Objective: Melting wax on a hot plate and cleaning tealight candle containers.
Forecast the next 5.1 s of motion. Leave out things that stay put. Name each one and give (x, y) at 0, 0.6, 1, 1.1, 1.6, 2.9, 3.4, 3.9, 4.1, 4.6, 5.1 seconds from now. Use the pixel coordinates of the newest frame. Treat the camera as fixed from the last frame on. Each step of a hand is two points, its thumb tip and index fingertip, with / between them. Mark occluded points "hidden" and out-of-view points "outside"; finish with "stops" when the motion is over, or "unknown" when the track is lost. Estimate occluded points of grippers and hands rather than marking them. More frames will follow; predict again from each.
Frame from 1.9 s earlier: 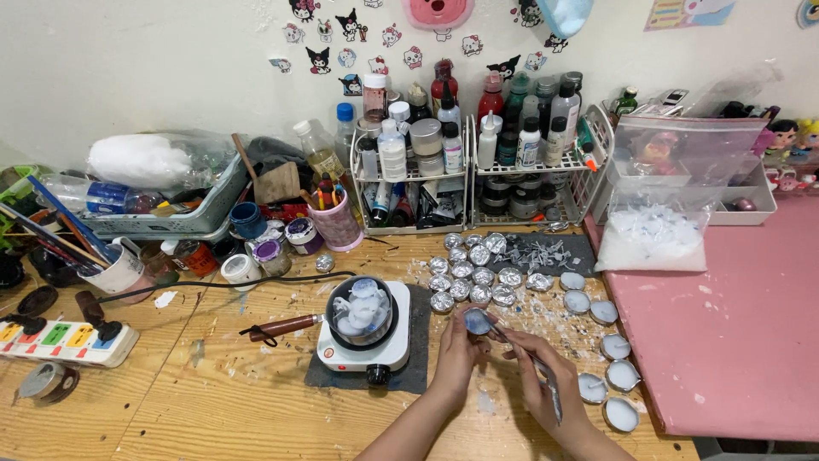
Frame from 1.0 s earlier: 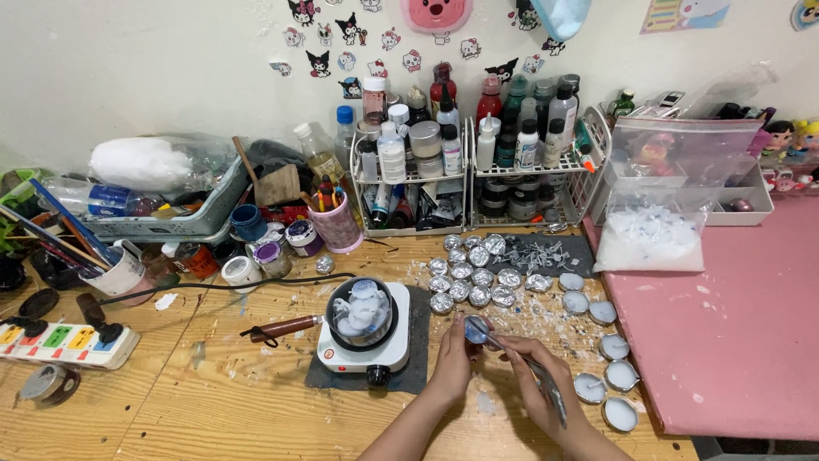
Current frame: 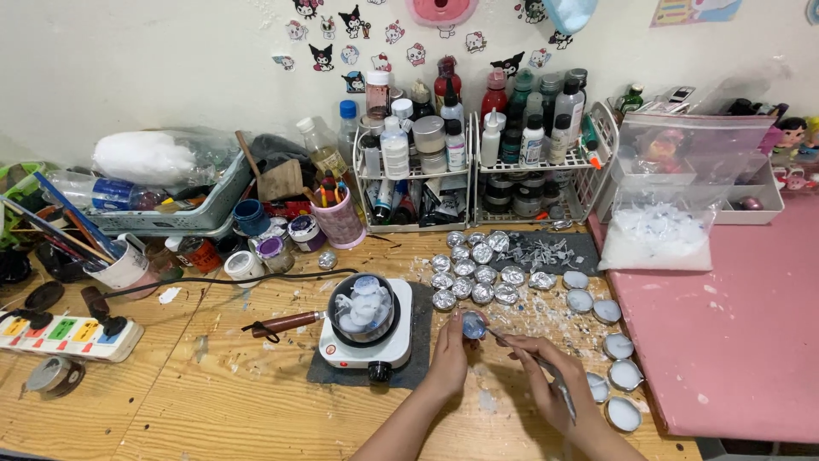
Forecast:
metal spoon: (543, 365) (536, 383) (538, 380) (536, 381) (538, 374) (546, 357) (545, 354) (549, 359) stops
left hand: (455, 311)/(485, 324) (450, 310)/(477, 320) (451, 311)/(476, 322) (452, 311)/(476, 322) (451, 312)/(476, 317) (461, 315)/(490, 331) (462, 313)/(482, 342) (471, 310)/(497, 314) (474, 313)/(497, 307) (464, 315)/(489, 319) (465, 317)/(486, 335)

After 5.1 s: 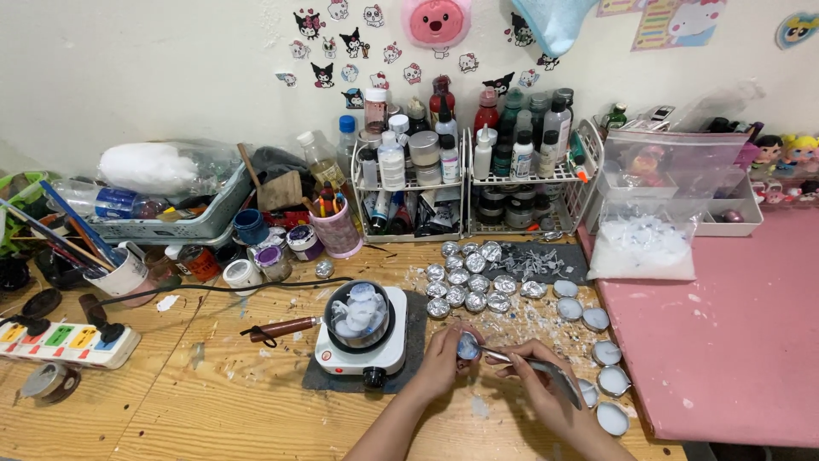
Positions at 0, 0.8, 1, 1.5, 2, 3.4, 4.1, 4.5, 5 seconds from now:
tealight cup with pale blue wax: (467, 346) (478, 332) (481, 331) (478, 327) (477, 324) (468, 341) (471, 343) (475, 342) (481, 333)
left hand: (456, 325)/(477, 343) (464, 319)/(485, 314) (468, 324)/(485, 316) (460, 317)/(483, 312) (462, 321)/(480, 312) (455, 320)/(478, 342) (460, 322)/(478, 345) (461, 321)/(481, 341) (469, 327)/(488, 319)

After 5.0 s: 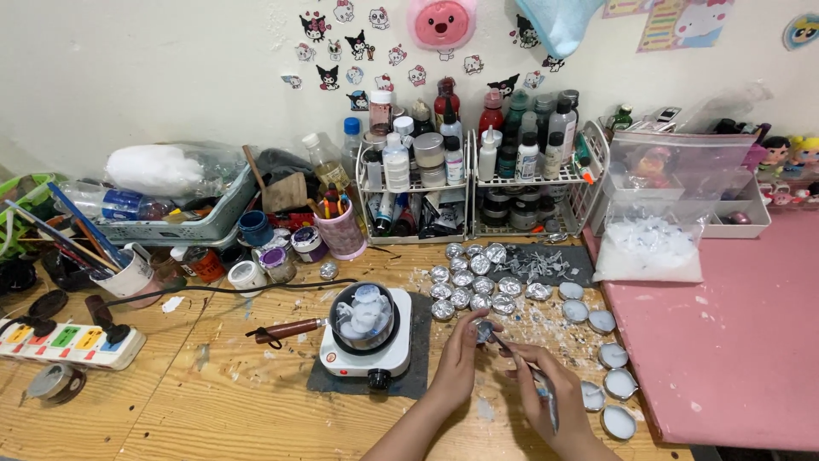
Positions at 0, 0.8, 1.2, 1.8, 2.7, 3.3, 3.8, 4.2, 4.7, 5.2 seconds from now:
metal spoon: (531, 371) (539, 358) (545, 355) (544, 361) (521, 342) (409, 332) (476, 304) (567, 330) (551, 376) (550, 380)
tealight cup with pale blue wax: (484, 330) (476, 337) (476, 339) (477, 336) (450, 326) (362, 307) (379, 296) (483, 315) (493, 327) (486, 330)
left hand: (471, 324)/(491, 316) (461, 320)/(486, 336) (464, 318)/(486, 339) (461, 318)/(487, 330) (433, 315)/(457, 321) (363, 303)/(356, 283) (378, 299)/(385, 286) (465, 305)/(485, 300) (484, 318)/(492, 313) (478, 317)/(488, 313)
right hand: (521, 364)/(513, 349) (520, 354)/(516, 356) (530, 349)/(522, 349) (524, 352)/(517, 351) (500, 341)/(494, 341) (390, 334)/(370, 323) (457, 302)/(451, 302) (558, 319)/(544, 323) (540, 377)/(523, 358) (529, 377)/(514, 358)

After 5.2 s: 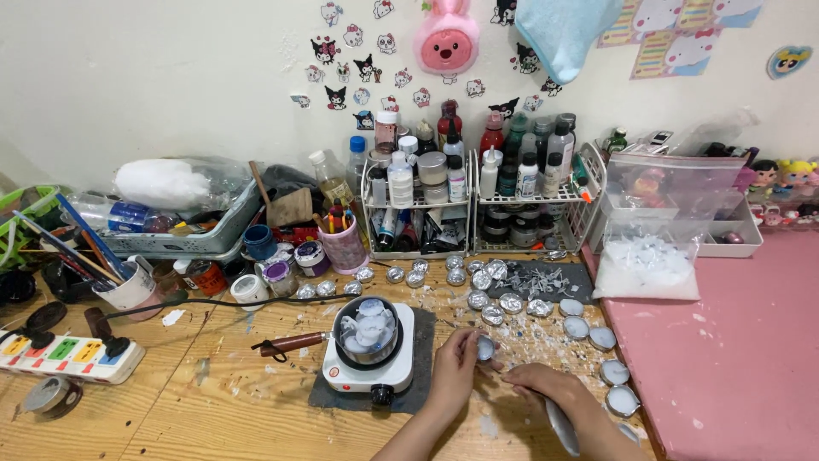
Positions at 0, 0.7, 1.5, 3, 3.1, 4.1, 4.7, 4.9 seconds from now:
metal spoon: (545, 400) (552, 368) (556, 358) (552, 377) (553, 374) (537, 377) (545, 378) (552, 374)
left hand: (476, 335)/(485, 331) (486, 340)/(495, 325) (496, 358)/(495, 330) (490, 364)/(482, 340) (485, 358)/(486, 339) (483, 338)/(497, 328) (470, 338)/(485, 337) (471, 339)/(485, 341)
right hand: (525, 396)/(511, 376) (538, 363)/(529, 352) (543, 354)/(532, 349) (535, 370)/(521, 361) (538, 367)/(525, 359) (528, 375)/(523, 356) stops

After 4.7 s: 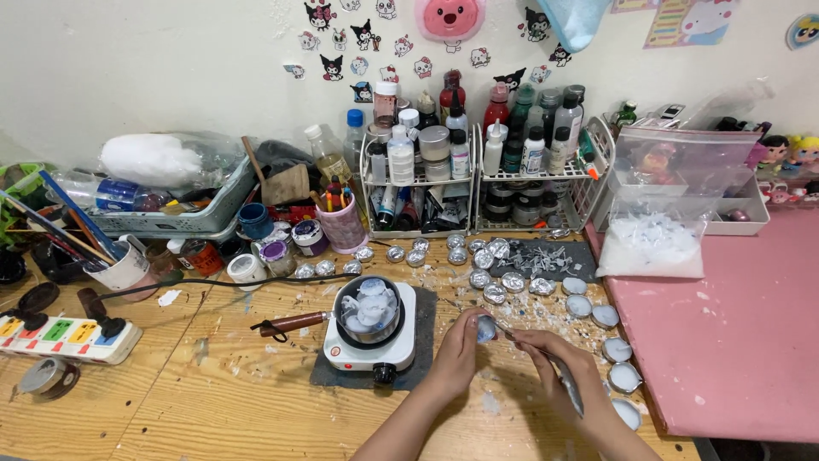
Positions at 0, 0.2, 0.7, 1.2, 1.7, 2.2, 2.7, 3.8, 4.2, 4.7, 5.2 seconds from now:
metal spoon: (550, 357) (557, 353) (550, 355) (541, 356) (541, 356) (549, 342) (551, 340) (554, 342) (555, 350) (542, 361) (548, 351)
right hand: (530, 351)/(519, 336) (536, 349)/(522, 335) (534, 347)/(523, 338) (531, 356)/(523, 339) (533, 351)/(523, 344) (535, 337)/(526, 338) (544, 334)/(533, 339) (546, 333)/(532, 336) (542, 344)/(535, 342) (528, 352)/(521, 341) (536, 344)/(527, 343)

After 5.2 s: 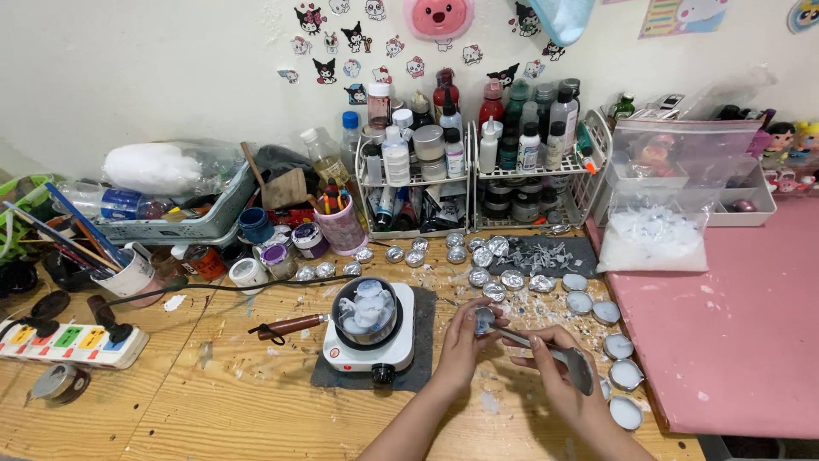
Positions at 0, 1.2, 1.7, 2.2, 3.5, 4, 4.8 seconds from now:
metal spoon: (545, 348) (548, 341) (552, 343) (557, 341) (573, 344) (543, 333) (434, 270)
tealight cup with pale blue wax: (484, 321) (483, 323) (486, 323) (488, 324) (468, 327) (493, 345) (481, 322)
left hand: (469, 309)/(490, 303) (468, 312)/(493, 308) (470, 312)/(495, 309) (468, 314)/(497, 309) (501, 333)/(488, 323) (511, 348)/(504, 332) (482, 309)/(490, 311)
right hand: (533, 342)/(524, 341) (533, 330)/(525, 335) (539, 333)/(514, 335) (544, 329)/(526, 328) (569, 323)/(552, 336) (520, 342)/(514, 343) (437, 281)/(425, 277)

